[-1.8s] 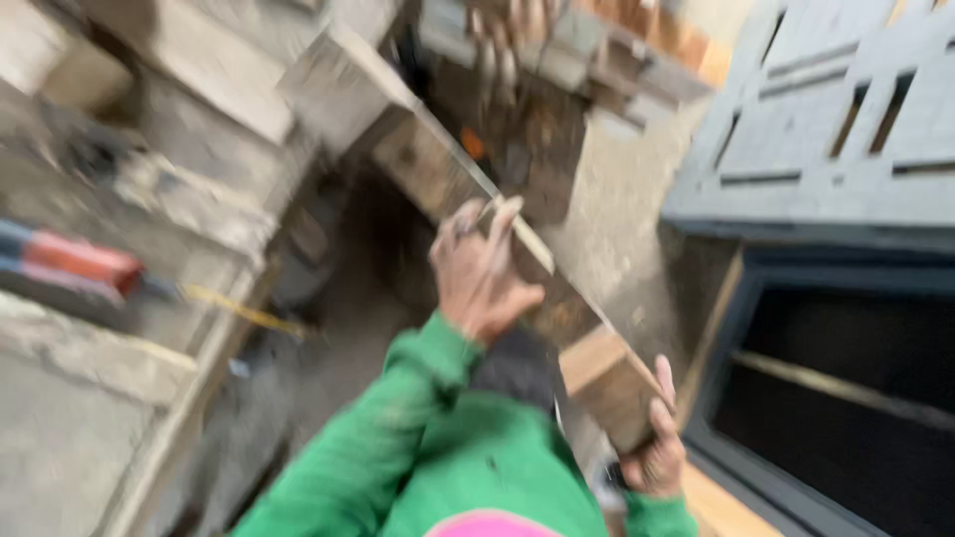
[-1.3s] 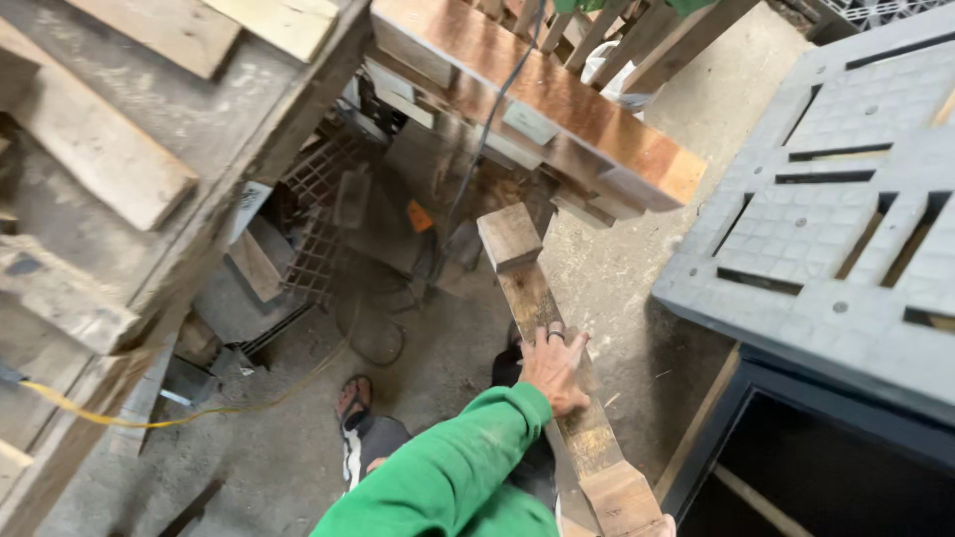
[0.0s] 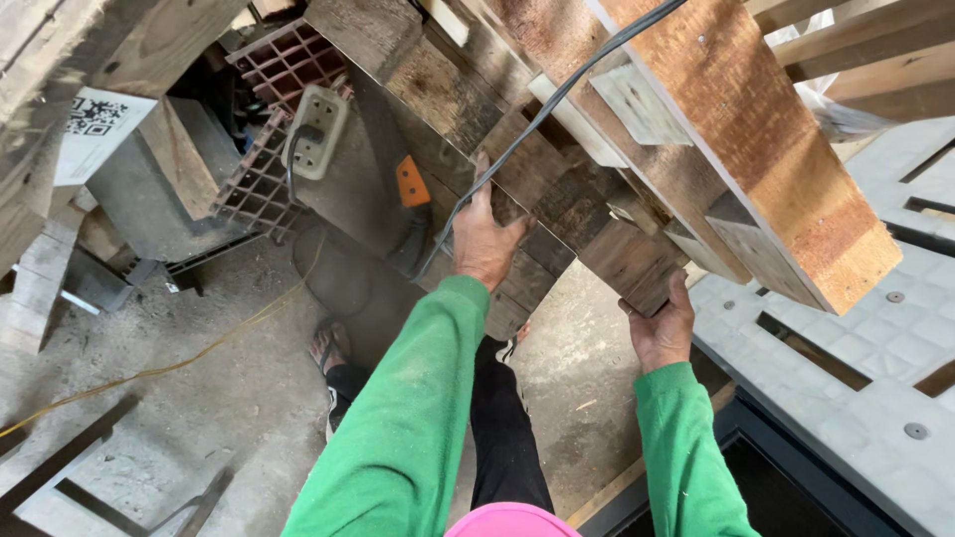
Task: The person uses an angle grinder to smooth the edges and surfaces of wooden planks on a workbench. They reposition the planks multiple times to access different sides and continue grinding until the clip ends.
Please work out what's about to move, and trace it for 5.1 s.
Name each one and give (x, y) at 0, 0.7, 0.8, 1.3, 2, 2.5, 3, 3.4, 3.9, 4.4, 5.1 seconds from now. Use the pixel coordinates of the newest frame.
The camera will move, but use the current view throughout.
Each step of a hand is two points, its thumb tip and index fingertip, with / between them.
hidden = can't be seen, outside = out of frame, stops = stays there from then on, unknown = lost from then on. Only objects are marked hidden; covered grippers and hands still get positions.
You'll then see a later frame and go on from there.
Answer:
weathered pallet plank with three blocks: (500, 157) (556, 156) (556, 156) (556, 156) hidden hidden hidden hidden hidden hidden hidden
left hand: (534, 219)/(480, 151) (562, 330)/(534, 312) (537, 431)/(526, 385) outside outside outside outside outside outside outside outside
right hand: (679, 272)/(662, 257) (591, 316)/(591, 300) (548, 355)/(552, 338) outside/(172, 471) unknown

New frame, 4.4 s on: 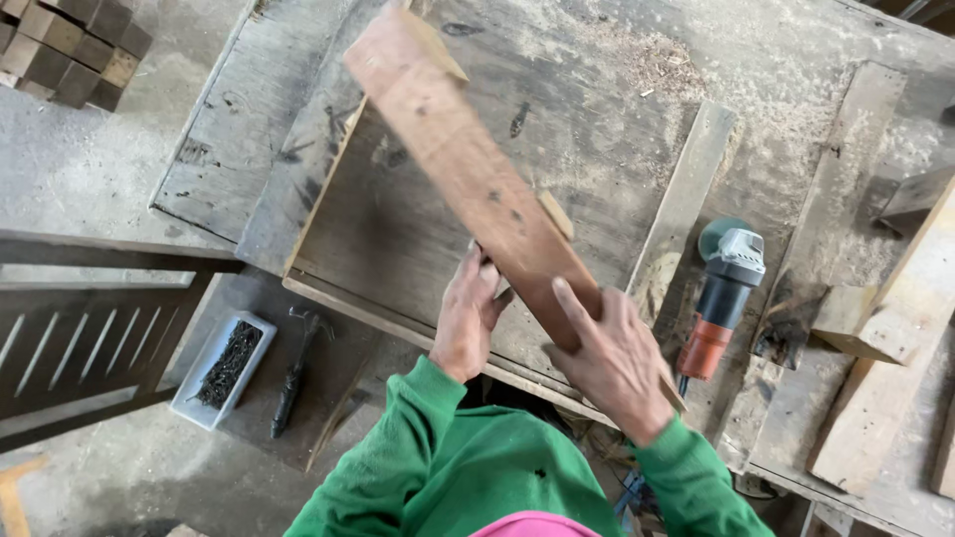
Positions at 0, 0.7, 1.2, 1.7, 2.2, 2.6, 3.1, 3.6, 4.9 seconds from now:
reddish pallet plank with three blocks: (500, 216) (510, 264) (506, 251) (523, 168) (530, 162) (558, 155) (570, 167) (553, 175) (498, 183)
left hand: (490, 275)/(486, 233) (503, 308)/(475, 284) (478, 258)/(476, 241) (484, 216)/(489, 164) (528, 190)/(530, 100) (571, 168)/(529, 108) (489, 149)/(476, 107) (470, 171)/(455, 156) (422, 181)/(397, 170)
right hand: (558, 358)/(565, 286) (564, 339)/(566, 314) (566, 329)/(567, 305) (569, 238)/(552, 244) (563, 232)/(572, 217) (663, 151)/(629, 134) (663, 170)/(656, 164) (639, 169)/(616, 159) (577, 165)/(562, 142)

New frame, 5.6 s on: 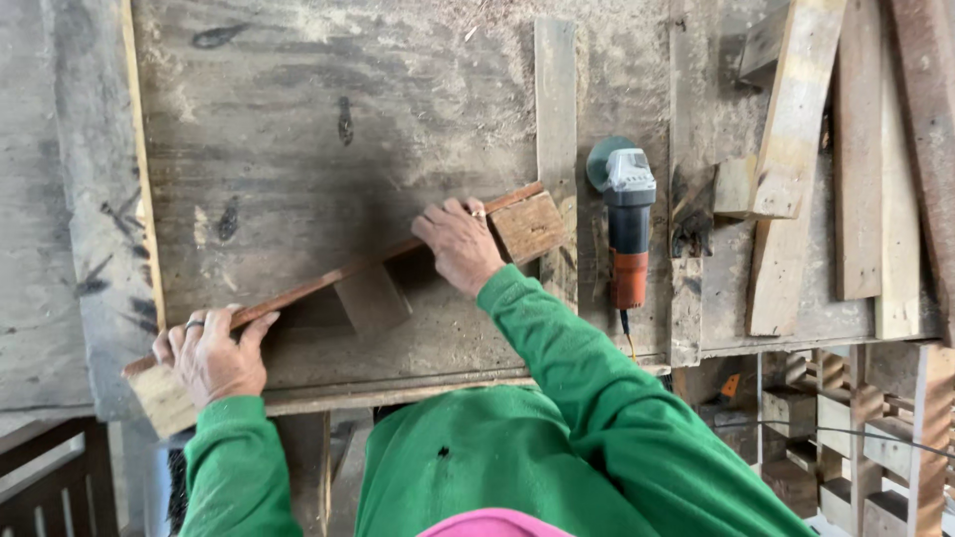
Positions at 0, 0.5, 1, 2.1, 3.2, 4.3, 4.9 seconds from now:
reddish pallet plank with three blocks: (358, 279) (350, 270) (382, 289) (437, 296) (385, 272) stops
orange and grey angle grinder: (628, 227) (628, 227) (628, 227) hidden (671, 270) (536, 301) (294, 411)
left hand: (274, 318)/(237, 323) (270, 319)/(231, 325) (298, 324)/(260, 313) (372, 303)/(362, 277) (612, 410)/(607, 391) (546, 401)/(542, 382) (330, 406)/(347, 383)
right hand: (445, 244)/(420, 233) (425, 221)/(404, 214) (454, 244)/(431, 235) (476, 248)/(486, 230) (652, 298)/(680, 280) (527, 332)/(525, 322) (351, 464)/(345, 375)

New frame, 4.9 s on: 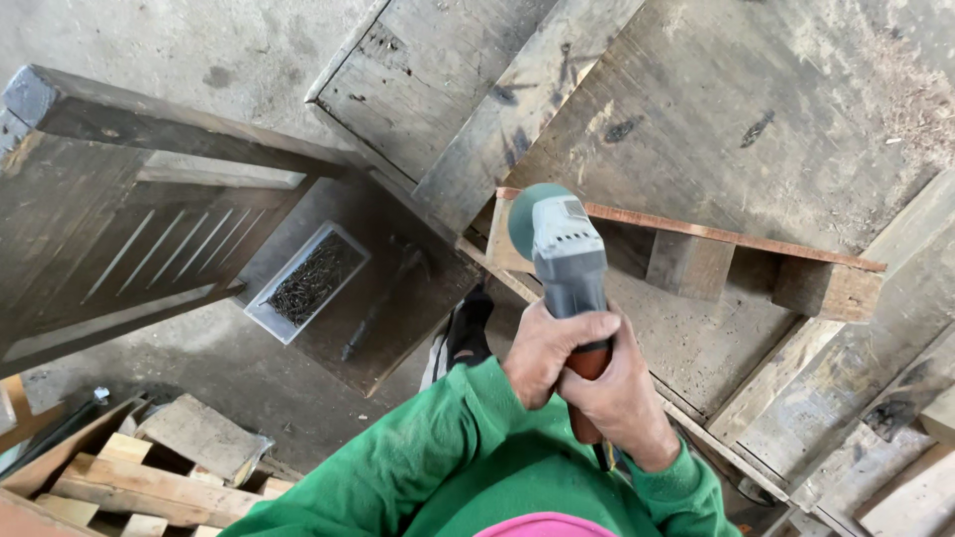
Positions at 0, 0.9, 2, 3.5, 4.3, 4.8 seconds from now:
orange and grey angle grinder: (573, 295) (584, 295) (646, 317) (613, 308) (565, 314) (576, 319)
left hand: (607, 317)/(604, 305) (613, 310)/(615, 301) (688, 339)/(684, 330) (659, 341)/(647, 323) (605, 338)/(603, 323) (610, 338)/(608, 320)
right hand: (559, 366)/(593, 294) (578, 366)/(606, 286) (641, 383)/(680, 312) (606, 383)/(640, 309) (579, 393)/(597, 307) (575, 394)/(599, 301)

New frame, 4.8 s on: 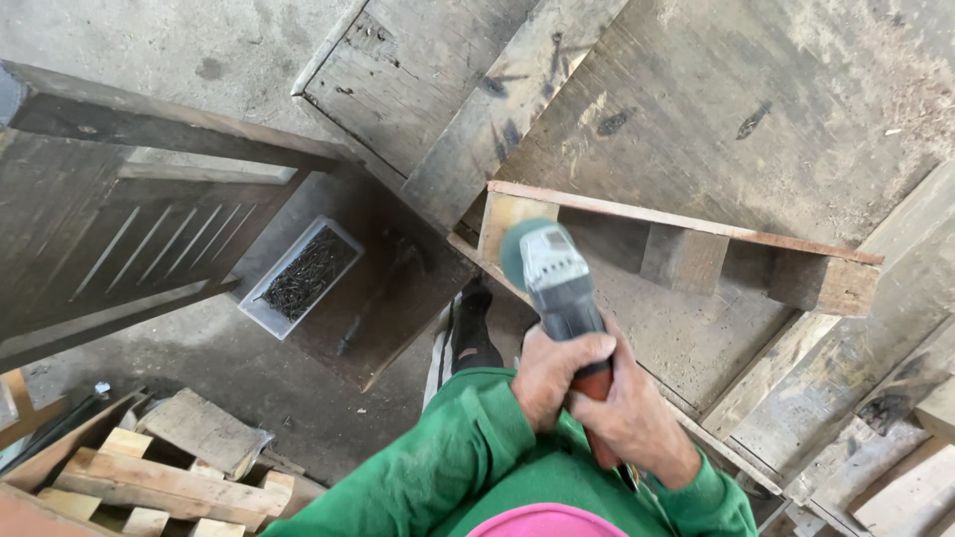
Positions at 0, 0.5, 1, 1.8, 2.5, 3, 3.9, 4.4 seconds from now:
orange and grey angle grinder: (571, 321) (582, 336) (675, 432) (713, 502) (615, 476) (527, 414) (519, 354) (514, 353)
left hand: (603, 337)/(602, 319) (594, 397)/(579, 361) (577, 533)/(538, 452) outside outside (566, 447)/(557, 414) (559, 381)/(554, 357) (558, 368)/(552, 346)
right hand: (570, 392)/(593, 302) (572, 409)/(602, 325) (649, 511)/(666, 414) outside/(714, 494) outside/(618, 465) (525, 510)/(546, 421) (525, 458)/(549, 348) (521, 447)/(544, 338)

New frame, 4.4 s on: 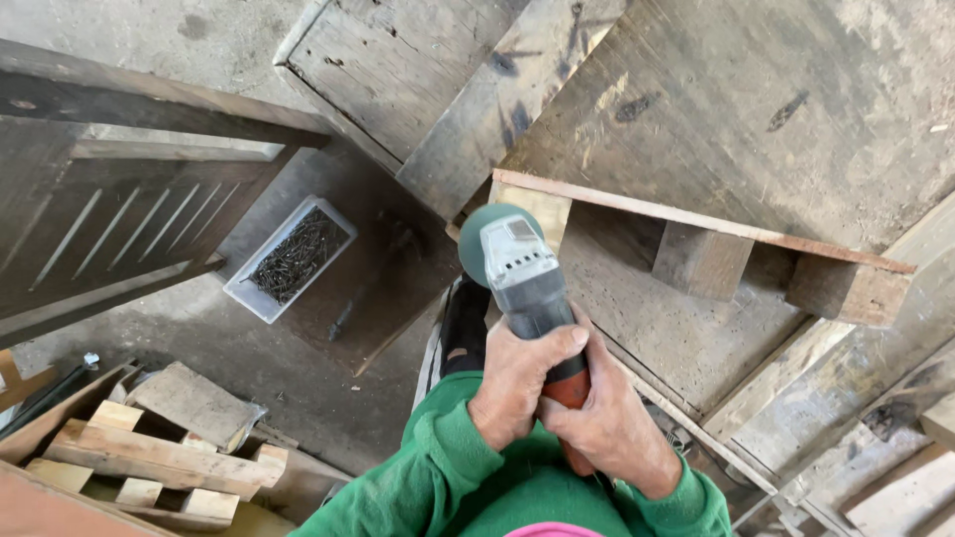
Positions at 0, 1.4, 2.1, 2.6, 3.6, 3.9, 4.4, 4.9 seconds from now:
orange and grey angle grinder: (536, 310) (515, 342) (536, 338) (540, 300) (543, 311) (554, 309) (554, 274) (557, 283)
left hand: (578, 324)/(571, 304) (553, 368)/(551, 343) (574, 365)/(565, 336) (582, 325)/(568, 301) (582, 334)/(572, 309) (594, 327)/(582, 304) (593, 299)/(584, 284) (597, 299)/(586, 281)
right hand: (542, 394)/(563, 298) (527, 431)/(551, 328) (538, 421)/(563, 328) (538, 385)/(562, 301) (547, 395)/(567, 305) (551, 389)/(574, 303) (550, 363)/(576, 281) (545, 360)/(572, 278)

